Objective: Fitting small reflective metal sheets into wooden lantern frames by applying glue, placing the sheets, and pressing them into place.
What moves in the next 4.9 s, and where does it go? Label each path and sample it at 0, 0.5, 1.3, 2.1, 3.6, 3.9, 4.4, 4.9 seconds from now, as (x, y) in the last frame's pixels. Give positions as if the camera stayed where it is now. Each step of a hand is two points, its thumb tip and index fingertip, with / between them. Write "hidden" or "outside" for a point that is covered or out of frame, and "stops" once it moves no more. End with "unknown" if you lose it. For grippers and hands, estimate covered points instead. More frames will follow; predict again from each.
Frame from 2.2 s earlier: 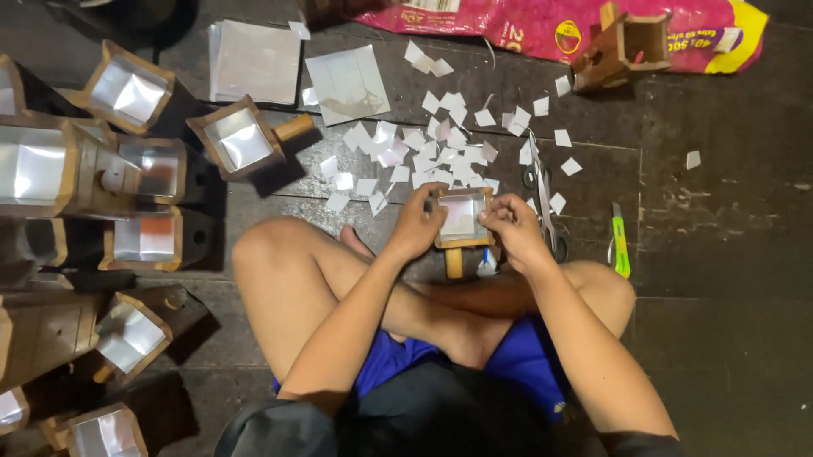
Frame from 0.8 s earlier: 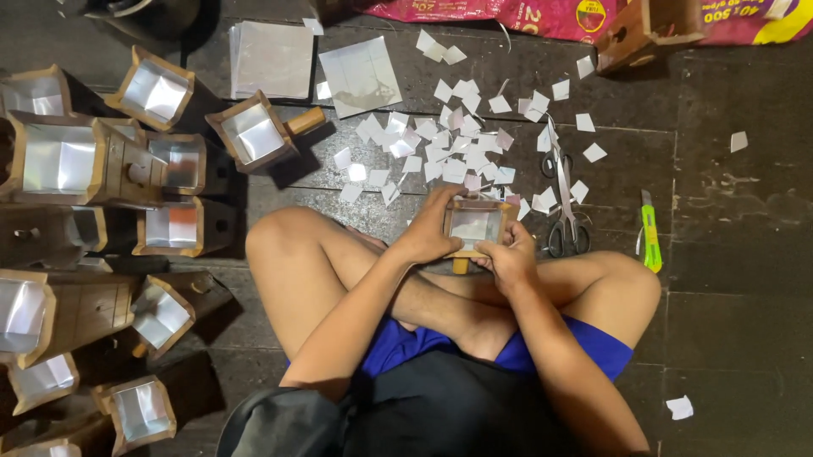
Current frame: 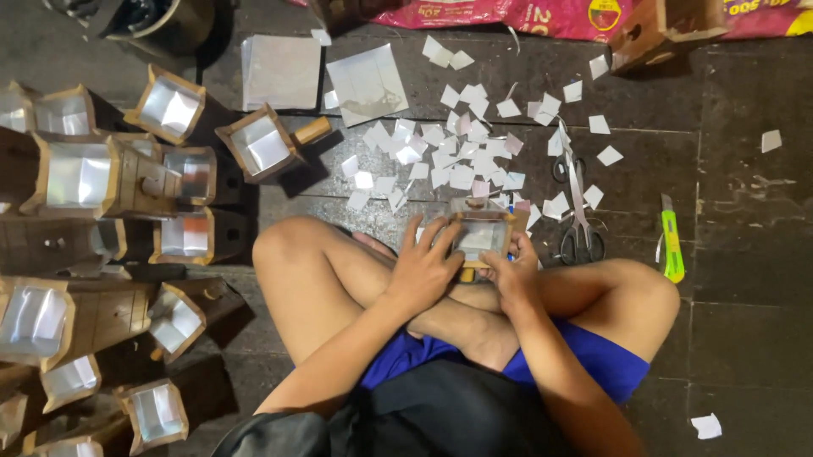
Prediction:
wooden lantern frame with reflective lining: (480, 237) (477, 238) (476, 232) (473, 226) (470, 248) (437, 338) (410, 387) (430, 362)
left hand: (460, 257)/(458, 256) (461, 255)/(454, 259) (457, 263)/(459, 257) (459, 249)/(454, 248) (439, 299)/(420, 234) (402, 409)/(367, 334) (367, 445)/(321, 349) (391, 406)/(343, 317)
right hand: (482, 252)/(499, 234) (481, 253)/(495, 235) (479, 249)/(494, 231) (481, 245)/(492, 228) (501, 307)/(512, 266) (496, 390)/(494, 334) (470, 394)/(473, 338) (492, 372)/(484, 315)

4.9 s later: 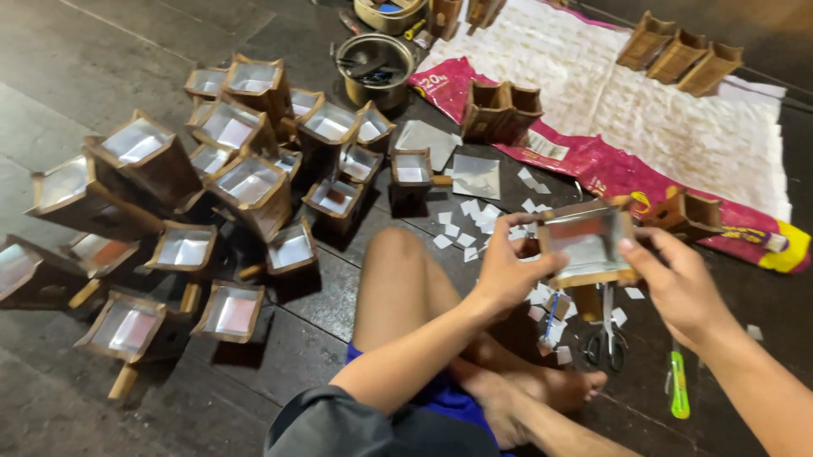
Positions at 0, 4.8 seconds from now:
wooden lantern frame with reflective lining: (584, 248) (252, 12)
left hand: (558, 261)/(534, 218) (234, 26)/(240, 27)

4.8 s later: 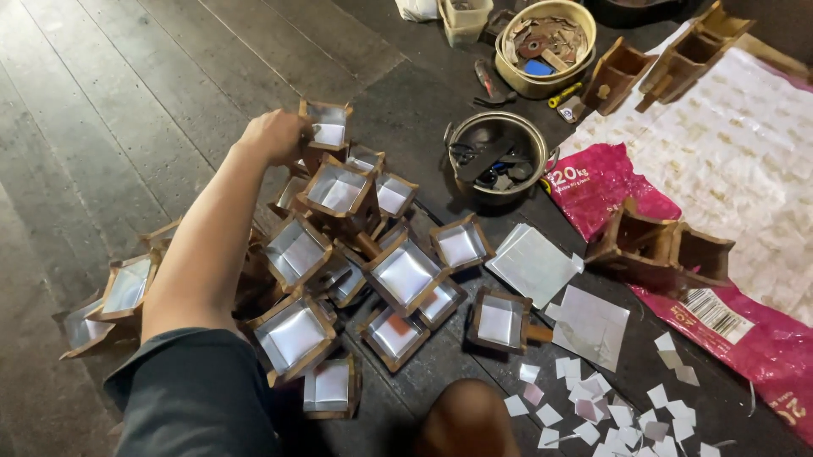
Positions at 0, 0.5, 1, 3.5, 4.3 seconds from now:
wooden lantern frame with reflective lining: (323, 132) (321, 129) (307, 157) stops
left hand: (302, 147)/(310, 144) (292, 148)/(307, 122) (474, 304)/(486, 273) unknown

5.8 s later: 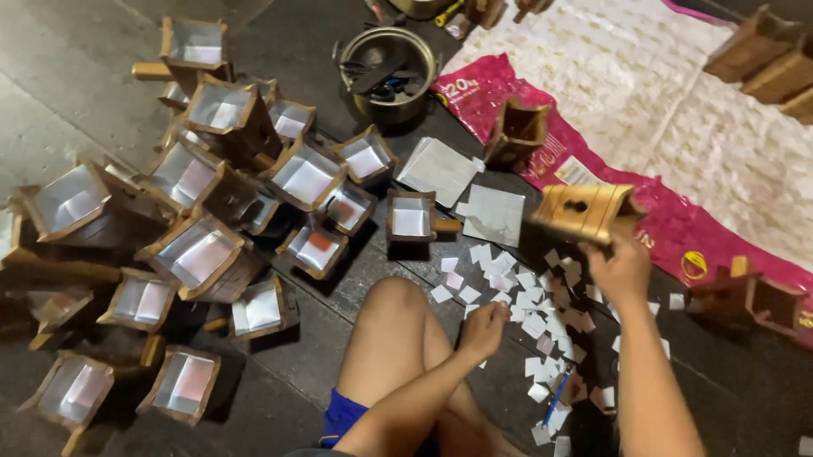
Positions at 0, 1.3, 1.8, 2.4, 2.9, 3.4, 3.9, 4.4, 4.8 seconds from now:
unlined wooden lantern frame: (584, 213) (536, 362) (536, 362) (536, 362) (536, 362) (536, 362) (536, 362) (536, 362) (543, 359)
square reflective metal sheet: (493, 215) (493, 215) (493, 215) (493, 215) (493, 215) (493, 215) (502, 212) (547, 274) (514, 305)
blue pen: (556, 397) (556, 397) (556, 397) (556, 397) (556, 397) (556, 397) (564, 365) (611, 381) (597, 386)

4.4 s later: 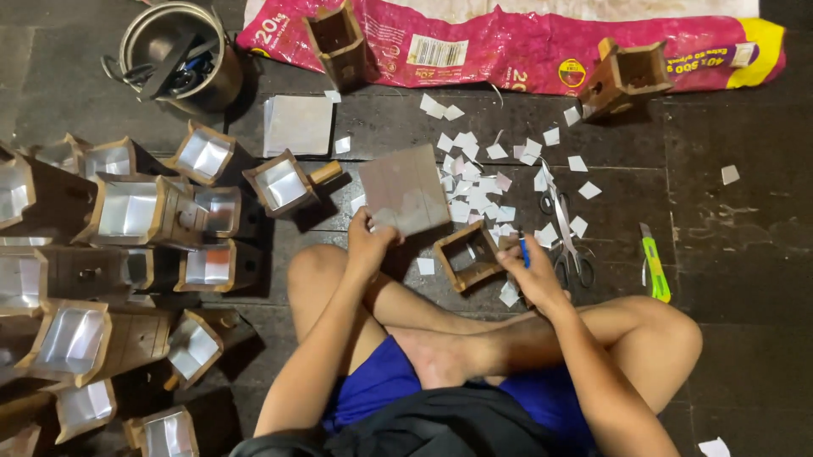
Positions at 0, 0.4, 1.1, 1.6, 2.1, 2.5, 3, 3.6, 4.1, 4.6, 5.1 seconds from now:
unlined wooden lantern frame: (469, 256) (470, 262) (511, 249) (472, 271) (484, 267) (455, 258) stops
square reflective metal sheet: (404, 190) (387, 238) (350, 248) (350, 249) (415, 278) (449, 301) (453, 296) (459, 296) (453, 298) (450, 304) (444, 305)
blue pen: (523, 250) (509, 259) (584, 287) (526, 296) (508, 281) (512, 280) (503, 273) (509, 274) (509, 273) (521, 255) (486, 272)
left hand: (395, 234)/(385, 214) (375, 254)/(370, 238) (352, 247)/(344, 241) (369, 258)/(345, 242) (401, 279)/(365, 237) (428, 294)/(419, 248) (434, 284)/(420, 250) (442, 281)/(424, 255) (436, 277)/(421, 256) (434, 278)/(425, 263) (428, 275)/(423, 263)
right hand: (497, 259)/(505, 246) (491, 264)/(495, 277) (551, 270)/(552, 272) (507, 282)/(503, 294) (487, 279)/(491, 294) (490, 282)/(492, 279) (498, 275)/(490, 297) (484, 270)/(486, 276) (489, 269)/(490, 279) (529, 244)/(498, 248) (459, 275)/(463, 273)

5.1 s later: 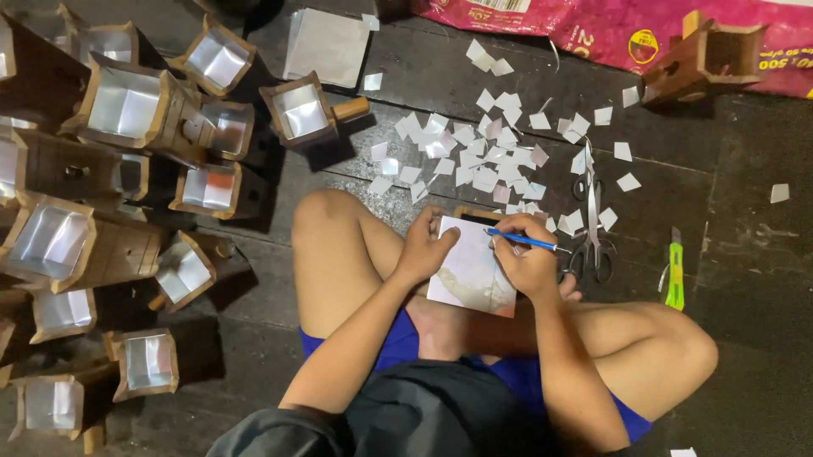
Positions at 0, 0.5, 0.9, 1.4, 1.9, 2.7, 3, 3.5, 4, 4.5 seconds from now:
blue pen: (526, 240) (526, 237) (532, 241) (530, 244) (526, 241) (527, 240) (573, 259) (553, 262) stops
right hand: (495, 237)/(500, 236) (493, 234)/(498, 233) (497, 236)/(502, 235) (495, 240)/(500, 239) (496, 239)/(499, 238) (497, 241)/(498, 237) (540, 240)/(545, 242) (517, 246)/(525, 248) stops

